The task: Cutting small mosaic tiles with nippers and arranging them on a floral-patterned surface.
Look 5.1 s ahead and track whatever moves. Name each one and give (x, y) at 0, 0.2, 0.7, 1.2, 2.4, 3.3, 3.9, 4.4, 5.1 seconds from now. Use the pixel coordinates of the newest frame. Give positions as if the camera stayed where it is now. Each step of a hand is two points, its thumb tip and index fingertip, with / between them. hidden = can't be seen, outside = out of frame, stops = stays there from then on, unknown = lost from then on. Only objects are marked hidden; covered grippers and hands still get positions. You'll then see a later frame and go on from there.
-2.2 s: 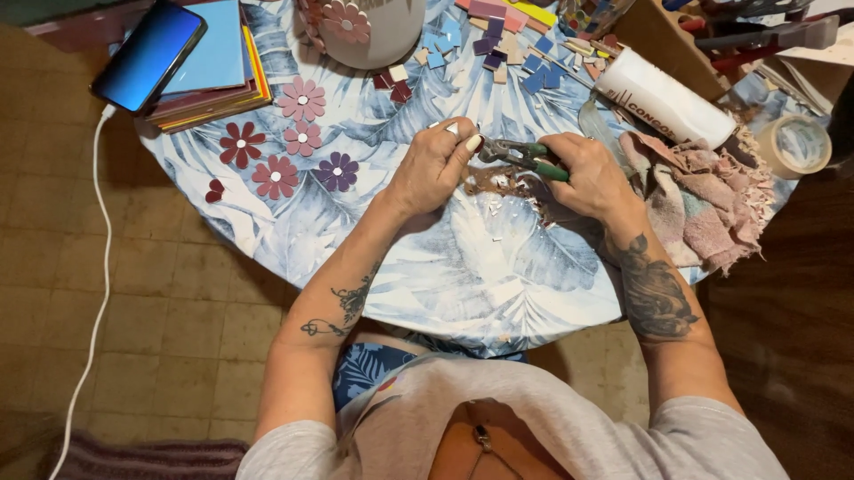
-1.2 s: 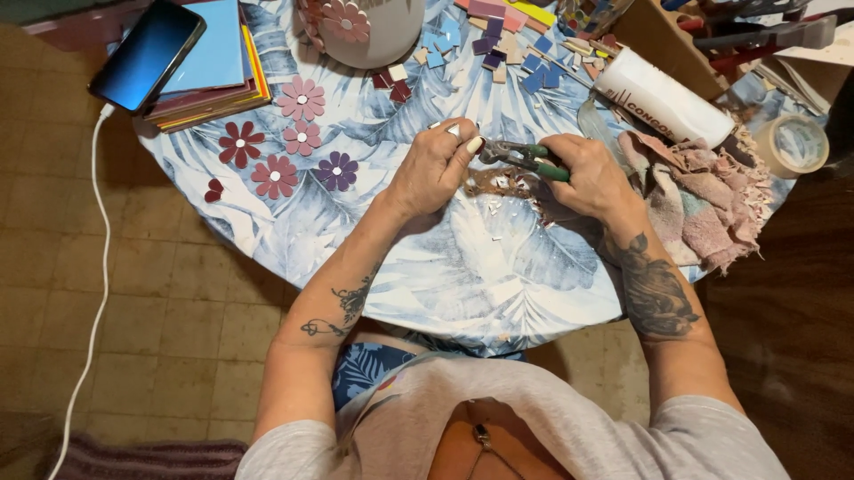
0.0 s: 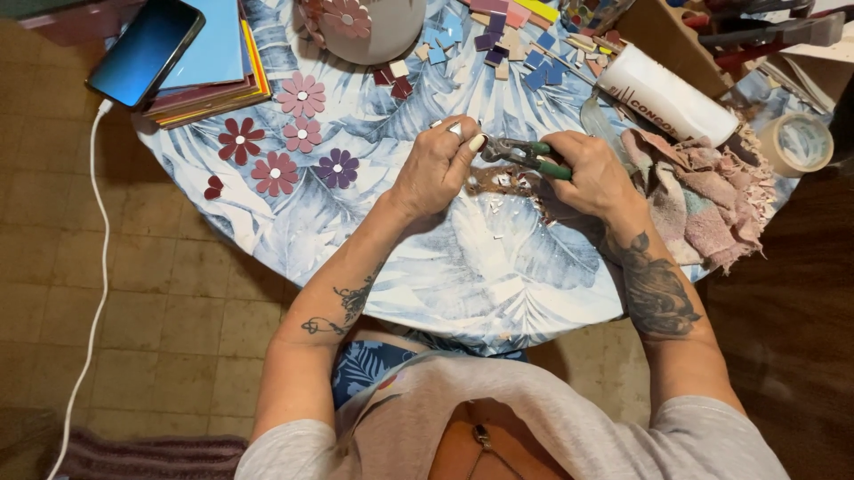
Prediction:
green-handled tile nippers: (524, 153) (523, 154) (526, 154) (561, 119) (571, 94) hidden hidden hidden hidden
dark red petal-shaped tile: (480, 135) (480, 135) (482, 137) (475, 127) (469, 143) (211, 217) (206, 207) stops
left hand: (476, 134)/(475, 155) (477, 135)/(476, 155) (478, 139)/(476, 158) (468, 128)/(467, 147) (445, 153)/(454, 138) (200, 231)/(170, 221) (188, 218)/(165, 211) (187, 220)/(164, 213) (190, 213)/(161, 206)
right hand: (540, 163)/(537, 147) (542, 163)/(539, 149) (545, 166)/(545, 155) (558, 145)/(553, 139) (547, 141)/(543, 135) (554, 151)/(569, 154) (539, 161)/(570, 151) (606, 165)/(596, 164) (529, 162)/(539, 156)

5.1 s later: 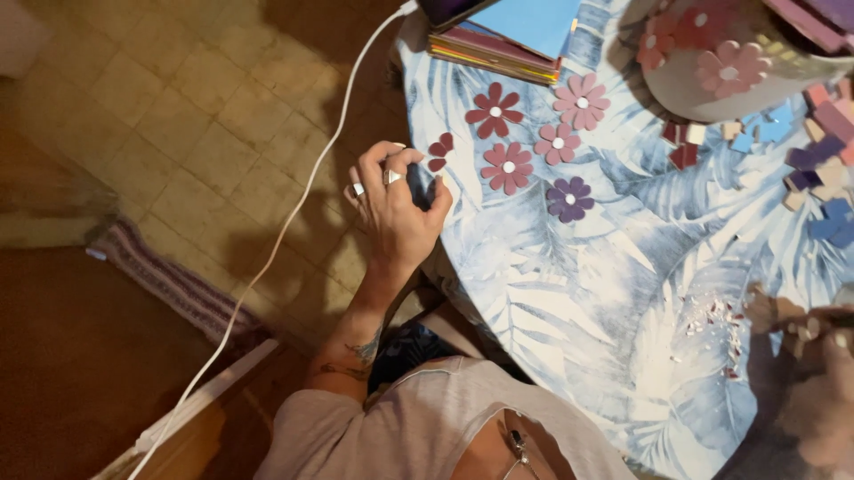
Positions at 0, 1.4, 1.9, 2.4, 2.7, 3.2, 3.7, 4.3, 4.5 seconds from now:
green-handled tile nippers: hidden outside outside outside outside (792, 293) (784, 298) (796, 303) (794, 303)
dark red square tile: (685, 156) (685, 156) (703, 206) (777, 283) (745, 274) (786, 261) (778, 269) (773, 262) (790, 275)
left hand: (437, 180)/(421, 162) (677, 170)/(664, 139) (695, 228)/(708, 205) (773, 297)/(793, 272) (748, 285)/(765, 269) (794, 262)/(812, 251) (788, 276)/(795, 263) (785, 269)/(783, 253) (805, 282)/(812, 271)
right hand: (761, 308)/(802, 326) outside/(826, 311) outside/(829, 311) outside/(841, 328) (852, 333)/(833, 322) (792, 336)/(820, 300) (789, 339)/(806, 297) (801, 350)/(822, 304) (799, 347)/(819, 303)

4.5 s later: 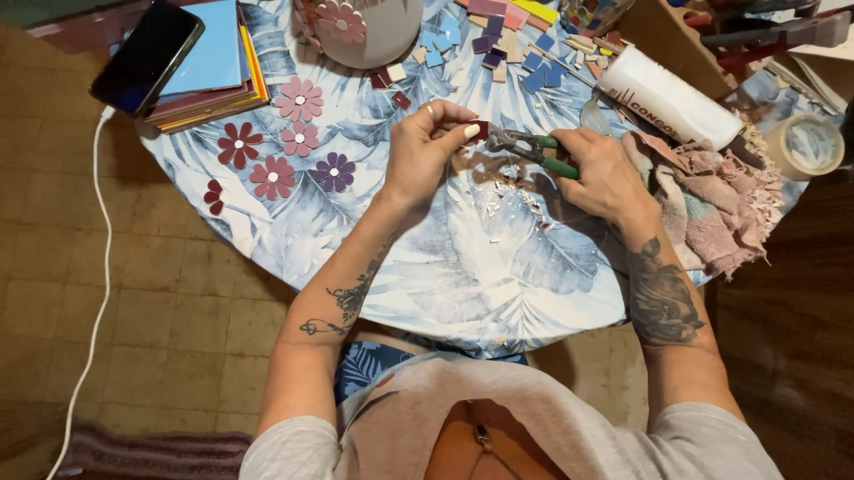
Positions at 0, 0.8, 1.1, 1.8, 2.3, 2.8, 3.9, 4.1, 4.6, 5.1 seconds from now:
dark red square tile: (479, 129) (481, 139) (482, 138) (476, 138) (476, 143) (474, 140) (475, 145) stops
left hand: (477, 128)/(477, 117) (478, 143)/(481, 135) (477, 141)/(479, 133) (470, 139)/(475, 130) (471, 144)/(476, 136) (471, 143)/(475, 136) (470, 149)/(479, 137) (469, 150)/(480, 134) (471, 149)/(475, 137) (471, 155)/(477, 143)
right hand: (559, 176)/(547, 136) (548, 165)/(553, 153) (551, 164)/(561, 159) (547, 168)/(545, 140) (544, 166)/(544, 151) (543, 162)/(545, 144) (548, 167)/(548, 151) (547, 170)/(543, 145) (544, 171)/(540, 142) (548, 166)/(545, 149)

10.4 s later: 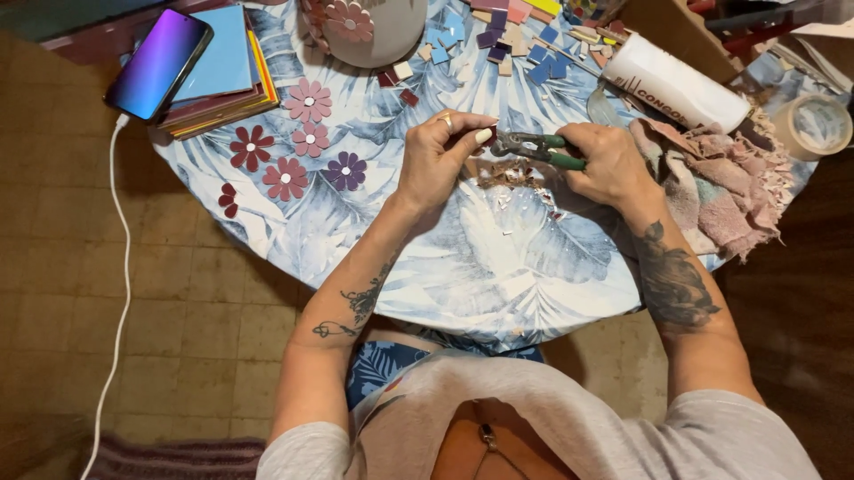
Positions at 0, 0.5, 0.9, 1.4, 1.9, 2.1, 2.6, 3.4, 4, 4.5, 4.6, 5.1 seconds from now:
left hand: (485, 132)/(494, 119) (479, 136)/(490, 124) (474, 124)/(478, 132) (485, 136)/(481, 151) (484, 135)/(481, 153) (483, 133)/(483, 151) (488, 139)/(485, 156) stops

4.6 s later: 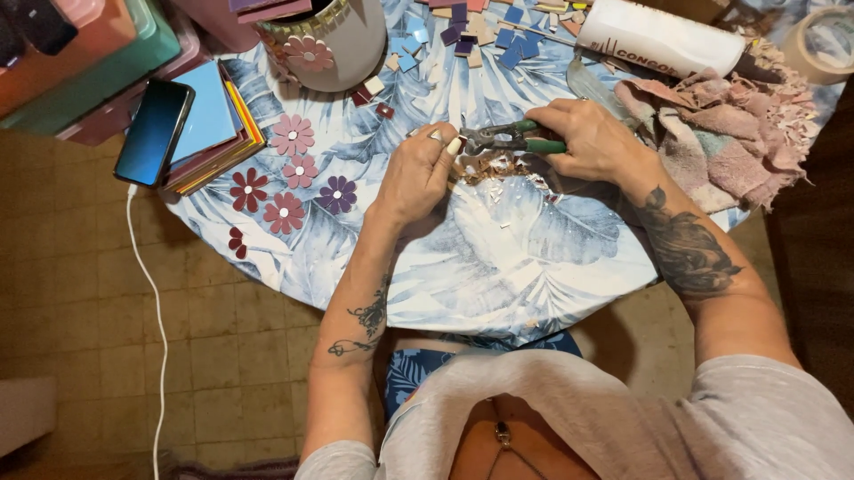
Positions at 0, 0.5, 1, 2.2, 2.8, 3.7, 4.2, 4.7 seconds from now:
right hand: (537, 150)/(527, 122) (536, 150)/(533, 131) (537, 148)/(542, 136) (534, 149)/(527, 124) (527, 148)/(524, 130) (539, 156)/(530, 137) (532, 150)/(519, 121) (523, 144)/(517, 128)

